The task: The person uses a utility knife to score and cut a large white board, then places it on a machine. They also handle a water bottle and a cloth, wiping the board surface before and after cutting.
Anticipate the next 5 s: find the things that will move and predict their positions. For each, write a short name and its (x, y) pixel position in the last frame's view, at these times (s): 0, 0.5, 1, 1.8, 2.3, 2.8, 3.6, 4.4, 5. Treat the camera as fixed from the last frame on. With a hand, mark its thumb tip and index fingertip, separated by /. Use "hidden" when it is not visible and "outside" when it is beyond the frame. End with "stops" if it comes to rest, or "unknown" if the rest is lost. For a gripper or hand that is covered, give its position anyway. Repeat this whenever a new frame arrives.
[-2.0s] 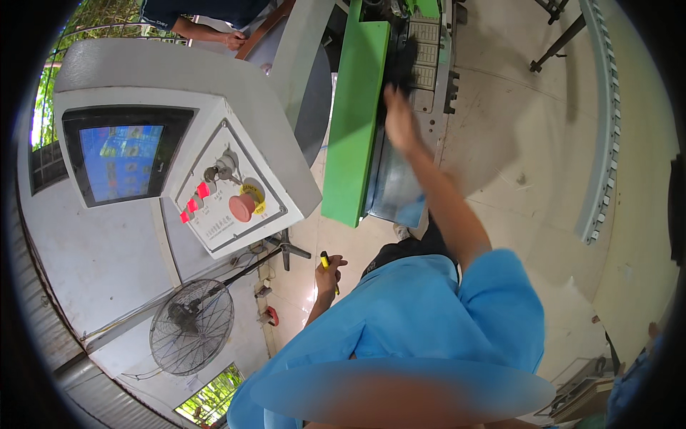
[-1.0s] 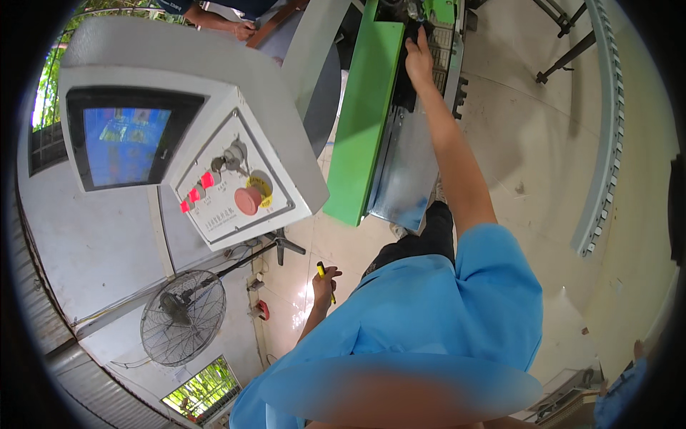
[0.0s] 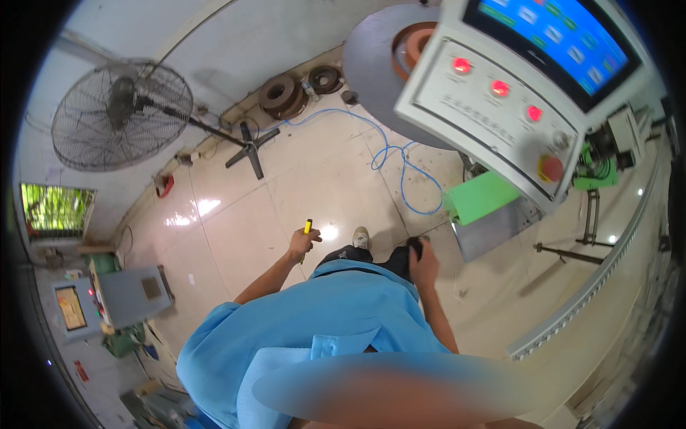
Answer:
black cloth: (414, 248) (310, 181) (263, 53) (247, 84) hidden hidden hidden hidden hidden
yellow utility knife: (307, 231) (334, 195) (287, 94) (301, 192) (376, 300) (396, 406) outside (525, 427) (604, 353)
left hand: (318, 232)/(318, 233) (343, 201)/(339, 193) (296, 105)/(285, 94) (312, 195)/(308, 195) (388, 308)/(382, 309) (398, 406)/(392, 401) outside (509, 400)/(507, 395) (570, 329)/(565, 327)
right hand: (414, 249)/(422, 241) (352, 197)/(351, 198) (455, 159)/(456, 133) (456, 239)/(470, 224) (387, 350)/(397, 350) (386, 409)/(392, 410) outside outside/(530, 424) (607, 353)/(606, 346)

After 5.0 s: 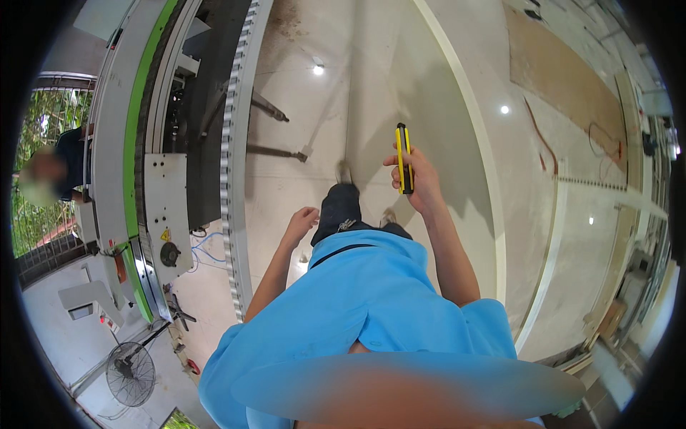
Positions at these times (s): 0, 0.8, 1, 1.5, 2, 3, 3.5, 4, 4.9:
yellow utility knife: (404, 158) (471, 13) outside (347, 32) (370, 37) (403, 70) (400, 83) (402, 78) (395, 70)
large white board: (445, 150) (445, 150) (445, 150) (445, 150) (448, 135) (470, 121) (495, 139) (497, 138) (491, 137)
left hand: (319, 209)/(321, 211) outside outside (418, 12)/(427, 24) (428, 47)/(454, 67) (452, 28)/(457, 44) (462, 23)/(469, 35) (492, 32)/(492, 36) (523, 42)/(520, 46)
right hand: (408, 153)/(396, 145) (477, 15)/(466, 12) outside (353, 32)/(352, 38) (374, 39)/(378, 36) (404, 75)/(410, 74) (403, 89)/(408, 91) (404, 86)/(410, 89) (396, 76)/(405, 77)

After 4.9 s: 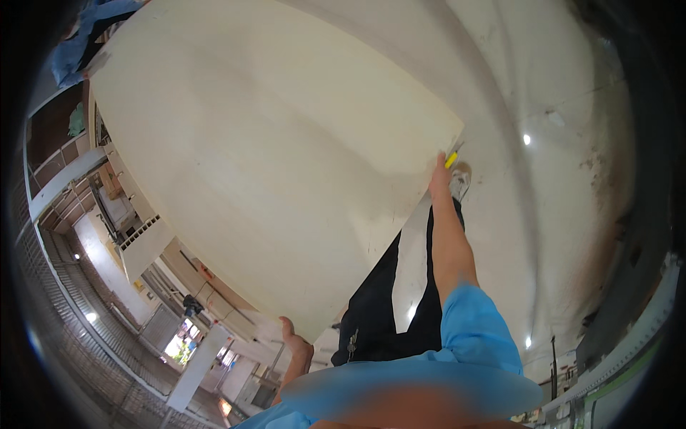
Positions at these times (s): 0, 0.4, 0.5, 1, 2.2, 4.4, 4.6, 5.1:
yellow utility knife: (450, 161) (471, 168) (480, 173) hidden hidden hidden hidden hidden
large white board: (273, 156) (236, 133) (226, 126) hidden hidden hidden hidden hidden
left hand: (279, 317)/(290, 306) (257, 316)/(274, 301) unknown
right hand: (444, 151)/(433, 158) (462, 156)/(450, 158) (472, 156)/(455, 156) unknown

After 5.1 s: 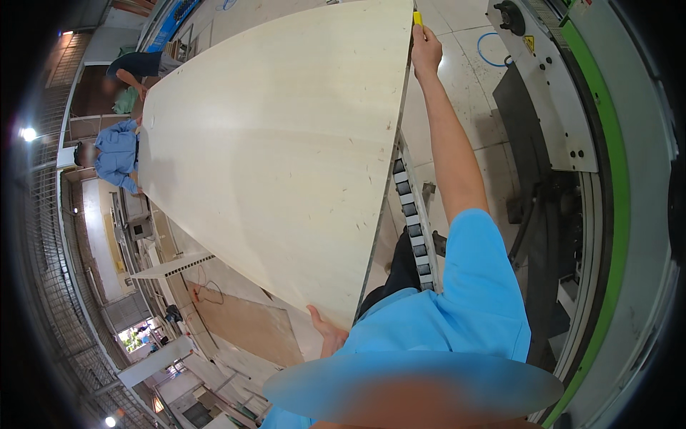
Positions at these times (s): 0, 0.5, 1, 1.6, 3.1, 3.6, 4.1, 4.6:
right hand: (417, 27)/(415, 28) (416, 25)/(414, 28) (415, 25)/(414, 28) (425, 27)/(421, 31) (414, 42)/(409, 54) (420, 22)/(413, 24) stops

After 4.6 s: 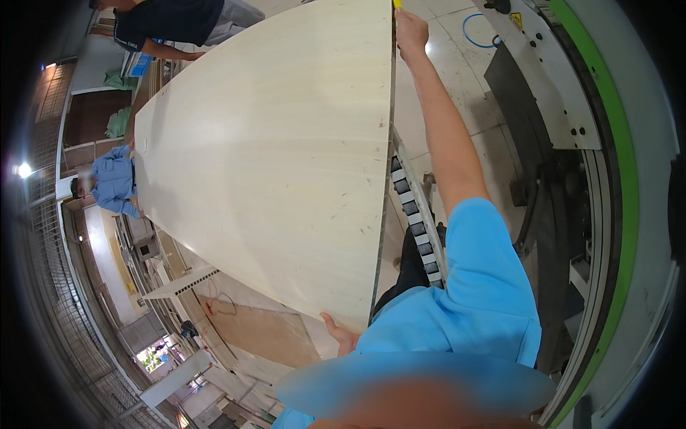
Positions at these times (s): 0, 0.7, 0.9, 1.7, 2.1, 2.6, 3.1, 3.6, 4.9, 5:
yellow utility knife: (398, 5) (397, 8) (397, 10) (399, 13) (457, 72) (489, 229) (422, 372) (418, 352) hidden hidden
large white board: (273, 161) (270, 157) (271, 157) (271, 159) (276, 164) (258, 185) (253, 214) (258, 214) (275, 230) (277, 232)
left hand: (321, 316)/(336, 301) (318, 316)/(336, 301) (318, 317)/(337, 302) (323, 321)/(340, 306) (326, 318)/(341, 302) (334, 294)/(358, 275) (331, 281)/(358, 268) stops
right hand: (397, 11)/(394, 15) (399, 12)/(395, 18) (398, 13)/(394, 19) (402, 24)/(401, 29) (456, 77)/(457, 83) (493, 233)/(482, 230) (415, 384)/(418, 365) (412, 354)/(413, 347) (403, 361)/(400, 362) (408, 355)/(412, 354)

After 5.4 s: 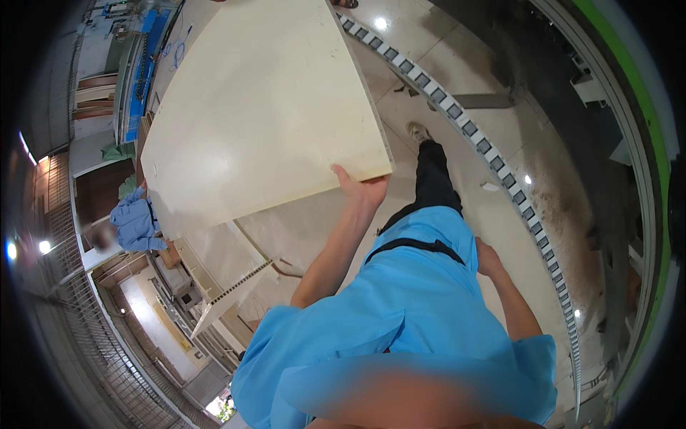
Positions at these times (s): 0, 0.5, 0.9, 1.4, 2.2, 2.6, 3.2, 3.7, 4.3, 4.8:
large white board: (263, 123) (253, 100) (252, 99) (255, 100) (260, 111) (258, 110) (249, 110) (263, 128) (269, 138) (269, 149)
left hand: (333, 167)/(357, 149) (333, 181)/(359, 165) (332, 196)/(361, 181) (335, 202)/(361, 185) (361, 173)/(381, 158) (361, 170)/(382, 154) (350, 201)/(372, 183) (344, 228)/(367, 212) (353, 239)/(369, 218) (348, 264)/(359, 249)
right hand: (468, 254)/(474, 243) (373, 65)/(368, 64) (338, 8)/(340, 10) outside outside outside (336, 4)/(342, 9) (347, 34)/(369, 38) (349, 26)/(348, 39) (346, 54)/(354, 67)

